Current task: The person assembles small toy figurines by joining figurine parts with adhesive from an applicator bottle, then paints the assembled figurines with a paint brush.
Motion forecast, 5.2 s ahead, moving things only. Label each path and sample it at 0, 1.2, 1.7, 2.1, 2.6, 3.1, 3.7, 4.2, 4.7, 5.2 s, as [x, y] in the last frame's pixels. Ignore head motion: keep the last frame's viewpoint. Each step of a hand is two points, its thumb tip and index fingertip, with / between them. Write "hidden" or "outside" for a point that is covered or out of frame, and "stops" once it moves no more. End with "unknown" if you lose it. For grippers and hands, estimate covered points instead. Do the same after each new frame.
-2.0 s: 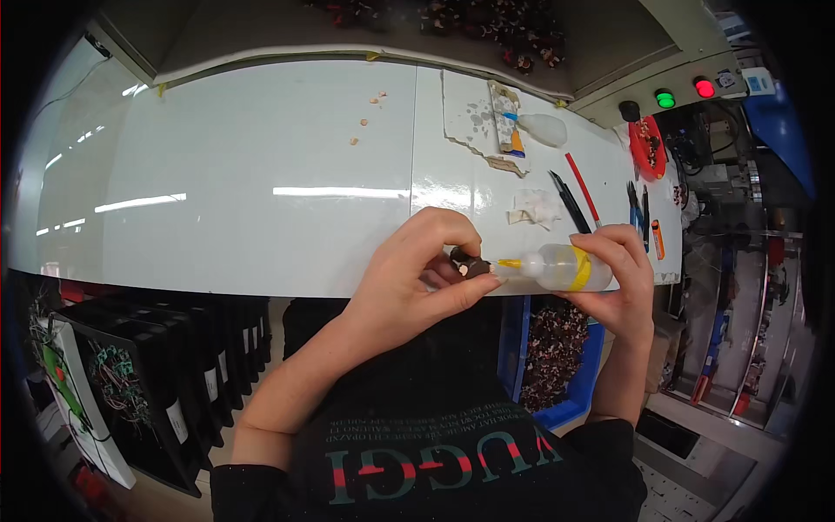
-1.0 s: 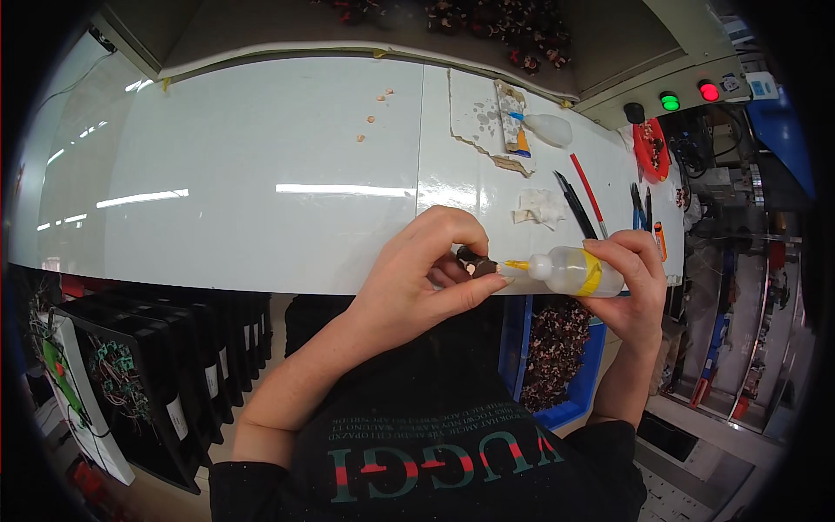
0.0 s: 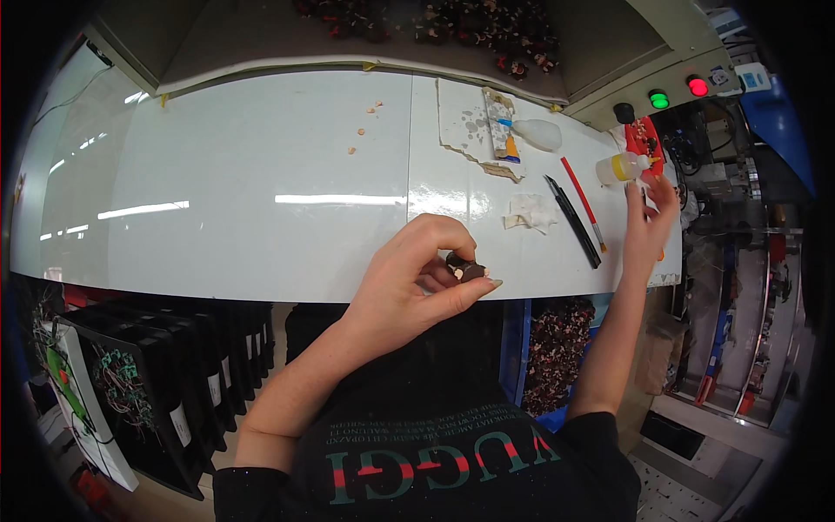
small brown toy figurine: [465, 268] [453, 280] [494, 263] [509, 251] [516, 250] [509, 249] [498, 252] [463, 264] [461, 270] [507, 273]
crumpled white tissue: [528, 213] [496, 219] [502, 210] stops
left hand: [485, 283]/[468, 259] [470, 300]/[455, 268] [506, 283]/[499, 253] [519, 276]/[515, 231] [525, 276]/[527, 220] [520, 277]/[517, 219] [510, 278]/[506, 223] [477, 283]/[486, 228] [478, 293]/[472, 245] [524, 307]/[521, 248]
right hand: [625, 186]/[645, 178] [524, 252]/[515, 234] [497, 290]/[517, 255] [509, 280]/[529, 253] [513, 279]/[535, 256] [507, 276]/[530, 255] [496, 283]/[517, 255] [575, 230]/[580, 217] [565, 226]/[571, 211] [644, 227]/[645, 217]

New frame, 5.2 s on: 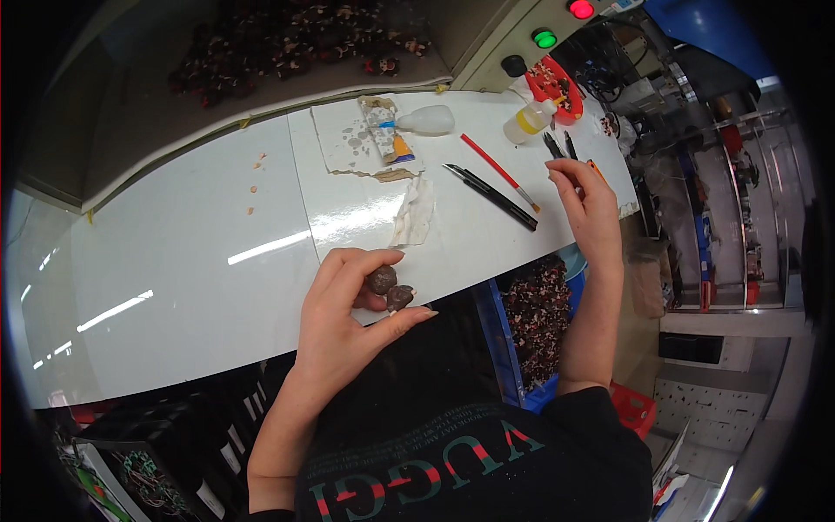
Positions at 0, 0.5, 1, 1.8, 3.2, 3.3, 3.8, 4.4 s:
small brown toy figurine: [389, 287] [376, 285] [362, 287] [362, 285] [349, 299] [349, 299] [336, 295] [354, 284]
red paint brush: [502, 172] [586, 184] [502, 223] [483, 218] [470, 222] [463, 224] [487, 218] [580, 202]
left hand: [421, 315]/[396, 258] [403, 313]/[387, 259] [386, 306]/[372, 255] [387, 304]/[372, 242] [370, 323]/[360, 265] [370, 323]/[359, 266] [365, 328]/[349, 252] [383, 311]/[370, 239]
right hand: [552, 179]/[551, 167] [515, 208]/[514, 190] [430, 247]/[435, 232] [421, 244]/[428, 235] [409, 242]/[414, 247] [405, 246]/[409, 251] [434, 229]/[435, 234] [556, 197]/[543, 200]

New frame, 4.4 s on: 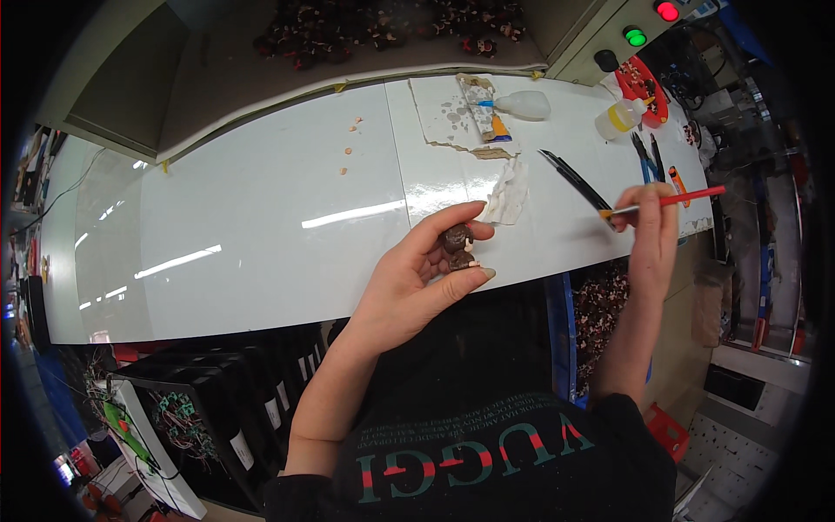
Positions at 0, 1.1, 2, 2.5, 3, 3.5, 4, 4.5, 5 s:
small brown toy figurine: [458, 248] [479, 257] [493, 264] [499, 266] [500, 269] [505, 267] [504, 269] [499, 270] [510, 276]
red paint brush: [665, 201] [619, 182] stops
black utility knife: [579, 185] [579, 185] [579, 185] [579, 185] [579, 185] [579, 185] [584, 185] [609, 183] [542, 256]
left hand: [484, 277]/[477, 206] [509, 276]/[486, 234] [512, 296]/[504, 208] [518, 298]/[503, 209] [518, 301]/[507, 214] [523, 298]/[517, 223] [524, 306]/[521, 233] [518, 306]/[516, 226] [530, 312]/[528, 236]
right hand: [648, 190]/[636, 191] [535, 256]/[553, 220] [503, 267]/[510, 237] [509, 267]/[511, 244] [508, 285]/[512, 273] [514, 281]/[524, 268] [592, 201]/[598, 175] [617, 209]/[613, 173] [560, 266]/[544, 253]

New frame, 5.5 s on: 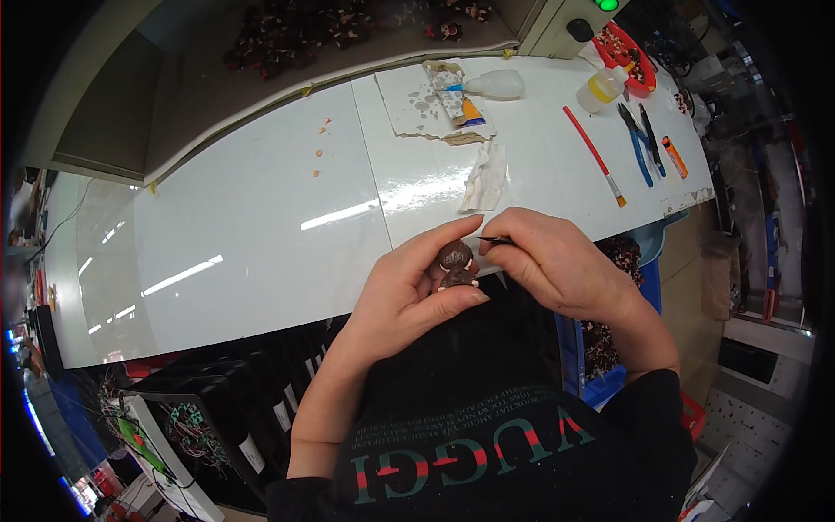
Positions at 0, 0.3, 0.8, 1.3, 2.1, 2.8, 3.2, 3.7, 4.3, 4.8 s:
small brown toy figurine: [457, 264] [469, 261] [473, 264] [478, 261] [480, 262] [484, 261] [486, 261] stops
black utility knife: [501, 240] [497, 243] [499, 249] [507, 245] [509, 246] [514, 246] [517, 243] stops
left hand: [482, 299]/[474, 221] [495, 294]/[485, 215] [498, 297]/[489, 218] [506, 294]/[493, 215] [508, 296]/[498, 215] unknown
right hand: [493, 258]/[490, 244] [484, 263]/[491, 248] [492, 267]/[507, 257] [497, 262]/[518, 252] [500, 263]/[523, 252] [506, 264]/[528, 252] [504, 261]/[521, 248] [504, 262]/[522, 250] [509, 264]/[530, 253] [511, 264]/[532, 253]

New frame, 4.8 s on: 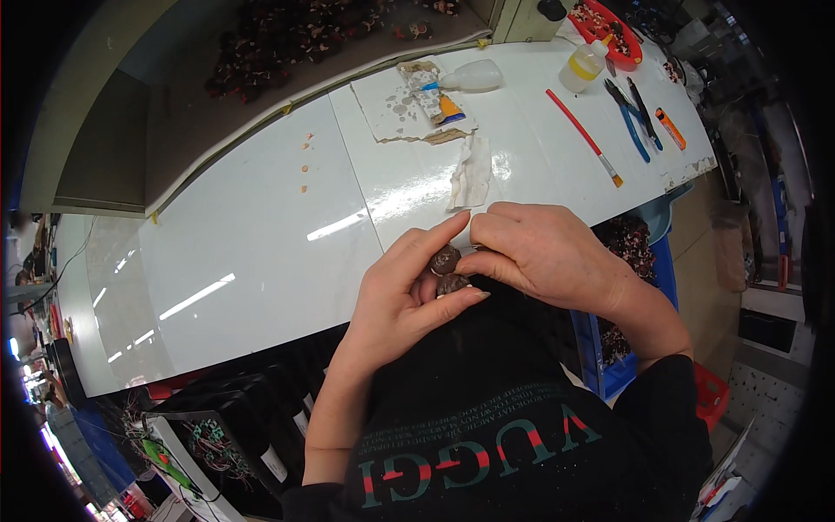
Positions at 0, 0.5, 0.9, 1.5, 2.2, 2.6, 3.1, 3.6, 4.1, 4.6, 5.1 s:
small brown toy figurine: [447, 269] [446, 270] [445, 269] [446, 273] [446, 274] [436, 278] [435, 277] [427, 289] [416, 289] stops
black utility knife: [480, 247] [479, 248] [474, 251] [490, 236] [482, 254] [476, 257] [475, 257] [464, 269] [454, 268] [458, 264] [454, 272]
left hand: [477, 299]/[464, 215] [477, 299]/[461, 214] [475, 300]/[460, 213] [473, 308]/[462, 217] [447, 306]/[460, 232] [433, 305]/[453, 228] [432, 306]/[450, 228] [423, 309]/[445, 232] [410, 312]/[433, 232] [416, 317]/[431, 233] [439, 328]/[425, 245]
right hand: [471, 266]/[495, 252] [469, 266]/[493, 251] [468, 269]/[492, 255] [476, 259]/[493, 247] [475, 284]/[497, 252] [464, 287]/[469, 263] [462, 290]/[483, 259] [454, 298]/[475, 278] [440, 300]/[472, 271] [441, 289]/[470, 266] [439, 290]/[459, 273]

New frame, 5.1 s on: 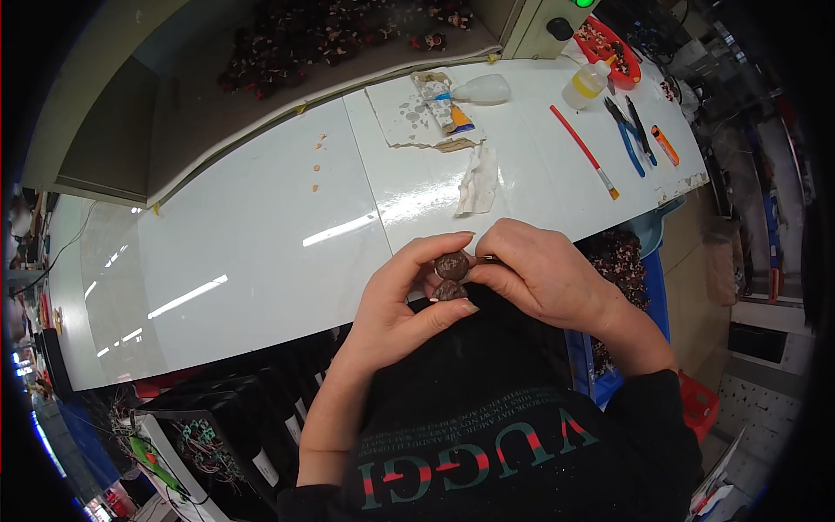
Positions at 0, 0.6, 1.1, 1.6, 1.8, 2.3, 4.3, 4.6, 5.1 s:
left hand: [471, 311]/[461, 234] [474, 306]/[467, 238] [477, 306]/[467, 237] [478, 305]/[469, 236] [481, 305]/[471, 237] [485, 303]/[473, 235] stops

